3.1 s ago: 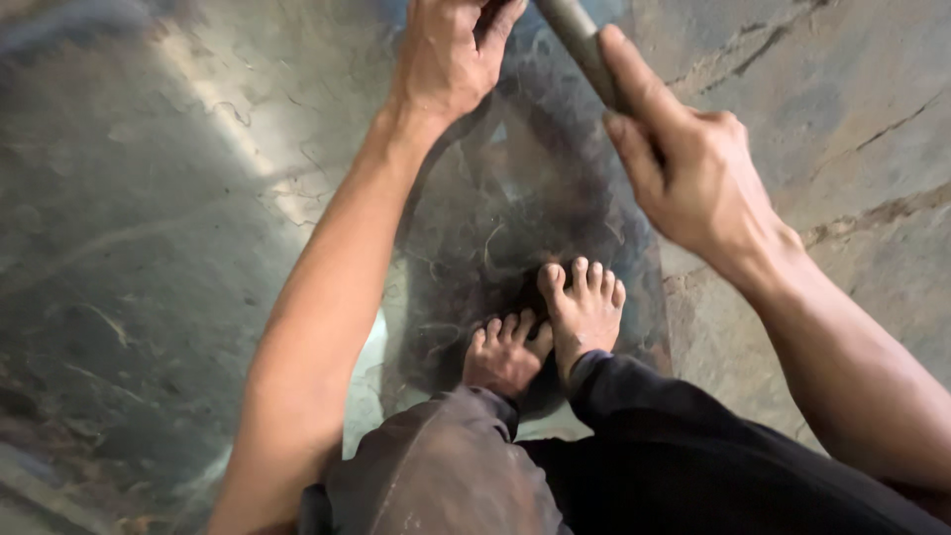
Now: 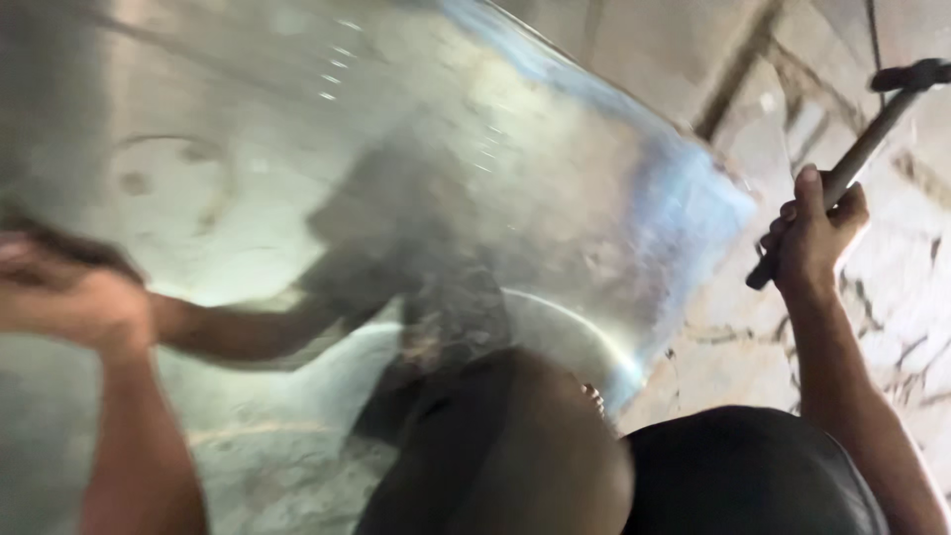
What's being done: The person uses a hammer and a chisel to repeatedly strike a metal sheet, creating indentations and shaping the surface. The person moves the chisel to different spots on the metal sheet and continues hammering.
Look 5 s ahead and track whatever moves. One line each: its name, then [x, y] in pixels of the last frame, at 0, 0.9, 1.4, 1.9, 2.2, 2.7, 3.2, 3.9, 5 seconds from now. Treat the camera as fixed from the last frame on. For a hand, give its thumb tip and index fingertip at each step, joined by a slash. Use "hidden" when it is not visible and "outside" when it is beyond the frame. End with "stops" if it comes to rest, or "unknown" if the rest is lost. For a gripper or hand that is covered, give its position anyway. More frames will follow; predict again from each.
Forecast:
ball-peen hammer: [850, 166] outside outside outside outside outside outside outside outside
small steel chisel: hidden [82, 269] outside outside outside outside outside outside outside
right hand: [806, 182]/[815, 200] outside outside outside outside outside outside [359, 51]/outside outside

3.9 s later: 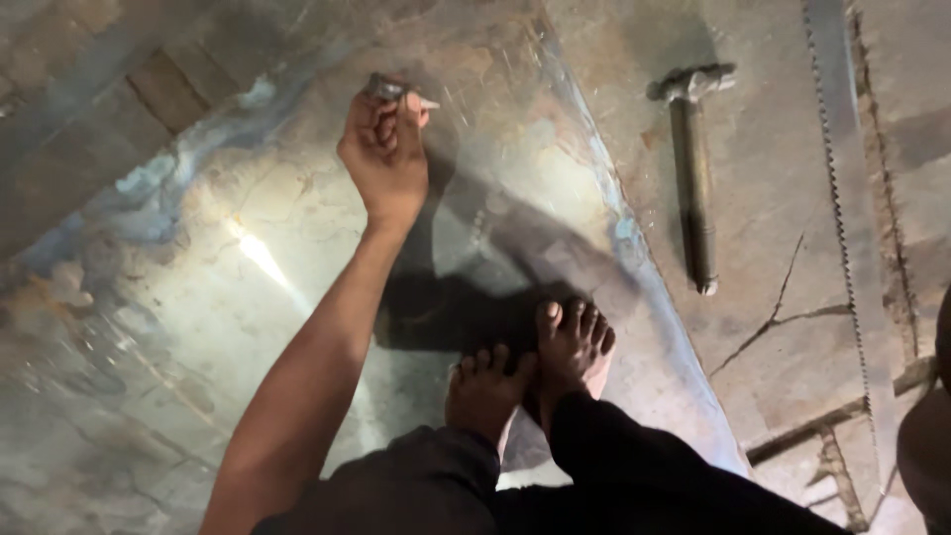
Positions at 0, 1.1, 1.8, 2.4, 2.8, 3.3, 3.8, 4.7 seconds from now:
ball-peen hammer: [692, 166] [692, 166] [677, 200] [673, 182] [633, 174] [660, 204] [639, 300] [682, 189]
small steel chisel: [401, 94] [486, 76] [503, 71] [503, 71] [531, 90] [461, 85] [475, 98] [396, 96]
left hand: [413, 97]/[407, 98] [490, 78]/[492, 68] [510, 79]/[508, 60] [510, 78]/[510, 58] [532, 96]/[529, 76] [468, 88]/[467, 78] [488, 111]/[485, 98] [414, 97]/[413, 106]
right hand: [599, 310]/[613, 249] [696, 137]/[759, 88] [683, 222]/[689, 203] [677, 248]/[688, 191] [644, 232]/[663, 157] [680, 276]/[695, 217] [662, 333]/[663, 288] [695, 267]/[717, 203]

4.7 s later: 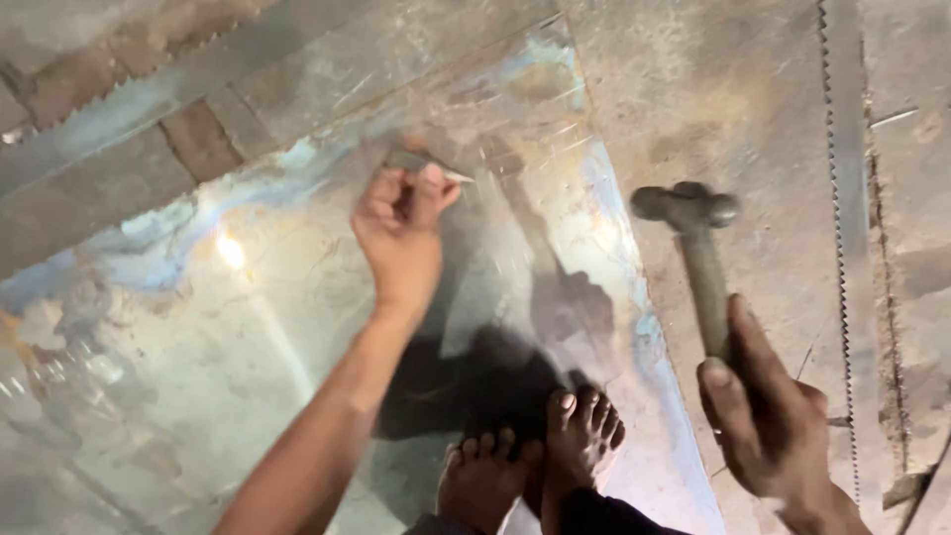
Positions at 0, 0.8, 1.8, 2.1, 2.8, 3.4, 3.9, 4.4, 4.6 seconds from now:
ball-peen hammer: [707, 297] [657, 317] [621, 279] [591, 241] [558, 256] [599, 275] [622, 274] [601, 282] [594, 287]
small steel chisel: [434, 169] [482, 173] [478, 175] [444, 170] [480, 186] [432, 174] [420, 172] [434, 177] [437, 180]
left hand: [452, 173]/[448, 180] [497, 183]/[494, 166] [488, 189]/[484, 169] [469, 176]/[464, 172] [475, 194]/[471, 182] [445, 180]/[442, 169] [432, 175]/[428, 165] [446, 183]/[439, 168] [448, 188]/[443, 173]
right hand: [713, 373]/[738, 313] [681, 394]/[697, 334] [653, 366]/[663, 299] [628, 321]/[622, 259] [608, 324]/[606, 259] [629, 354]/[634, 286] [650, 361]/[660, 290] [634, 362]/[639, 290] [630, 372]/[640, 296]

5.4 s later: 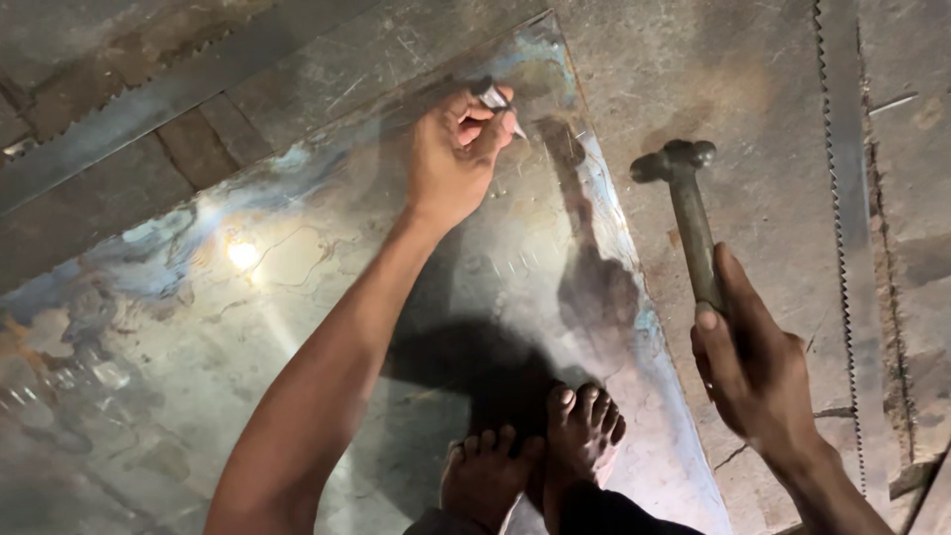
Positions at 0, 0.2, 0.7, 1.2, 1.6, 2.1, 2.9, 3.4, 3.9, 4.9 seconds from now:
ball-peen hammer: [698, 256] [691, 258] [605, 200] [629, 227] [521, 211] [404, 175] [513, 263] [455, 256] [192, 267] [233, 249]
small steel chisel: [501, 110] [505, 121] [527, 130] [303, 111] [316, 114] [335, 116] [37, 286] [29, 273] [125, 224] [36, 269]
left hand: [506, 116]/[506, 97] [508, 130]/[508, 110] [530, 135]/[525, 128] [315, 116]/[310, 104] [331, 117]/[324, 109] [345, 122]/[327, 112] [38, 278]/[42, 270] [19, 267]/[22, 253] [135, 230]/[139, 218] [48, 269]/[35, 258]
right hand: [703, 317]/[730, 255] [704, 331]/[726, 268] [646, 272]/[656, 199] [648, 297]/[650, 224] [566, 288]/[556, 212] [465, 243]/[443, 153] [539, 310]/[536, 247] [480, 322]/[478, 239] [252, 347]/[179, 257] [289, 303]/[242, 232]

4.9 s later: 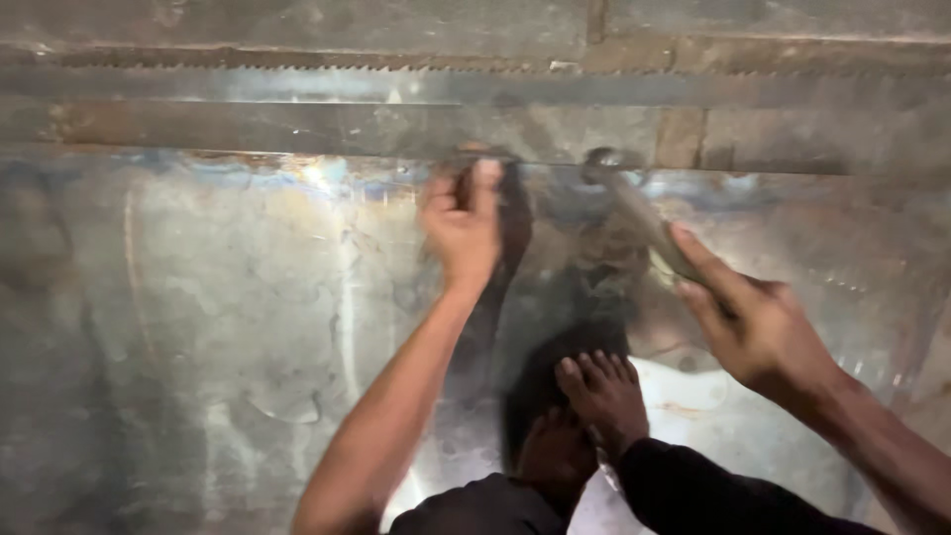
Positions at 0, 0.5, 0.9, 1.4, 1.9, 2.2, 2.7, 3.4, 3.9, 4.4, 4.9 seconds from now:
ball-peen hammer: [657, 233] [630, 249] [600, 280] [576, 261] [593, 270] [572, 289] [619, 299] [592, 258] [596, 262] [594, 262] [596, 232]
small steel chisel: [478, 162] [457, 242] [455, 243] [442, 242] [437, 251] [438, 251] [440, 258] [368, 285] [381, 280] [350, 288] [303, 317]
left hand: [492, 168]/[480, 152] [460, 249]/[458, 237] [463, 249]/[460, 235] [455, 250]/[451, 238] [448, 253]/[444, 243] [449, 257]/[445, 244] [449, 264]/[444, 251] [379, 284]/[375, 272] [377, 287]/[368, 272] [335, 296]/[339, 281] [300, 321]/[301, 310]
right hand: [686, 298]/[684, 227] [666, 312]/[657, 243] [651, 351]/[629, 280] [609, 313]/[581, 244] [647, 333]/[624, 269] [644, 358]/[613, 297] [660, 361]/[642, 289] [634, 327]/[613, 259] [637, 316]/[618, 256] [634, 317]/[619, 254] [636, 275]/[616, 219]

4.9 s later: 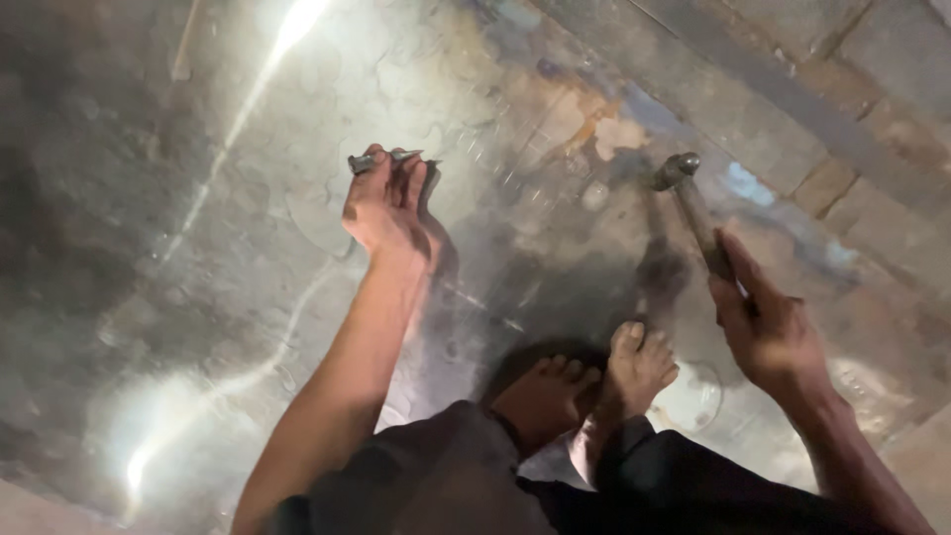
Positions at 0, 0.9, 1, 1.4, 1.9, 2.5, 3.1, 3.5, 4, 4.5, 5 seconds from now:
ball-peen hammer: [704, 235] [646, 229] [640, 233] [633, 289] [690, 224] [591, 308] [532, 396] [546, 350] [559, 359] [558, 330] [543, 326]
small steel chisel: [383, 159] [317, 211] [322, 205] [375, 34] [406, 31] [444, 17] [574, 193] [568, 196] [567, 224] [562, 186] [556, 208]
left hand: [381, 160]/[382, 152] [309, 215]/[316, 209] [307, 196]/[314, 191] [384, 40]/[381, 20] [400, 42]/[405, 18] [465, 25]/[468, 23] [564, 205]/[576, 202] [559, 207]/[568, 203] [553, 222]/[568, 217] [554, 197]/[562, 192] [544, 214]/[559, 208]
right hand: [717, 289]/[730, 233] [652, 264]/[672, 223] [650, 268]/[667, 232] [643, 315]/[659, 281] [666, 250]/[683, 242] [531, 329]/[544, 309] [485, 406]/[502, 393] [492, 381]/[560, 373] [508, 359]/[581, 333] [497, 382]/[567, 360] [479, 386]/[552, 362]

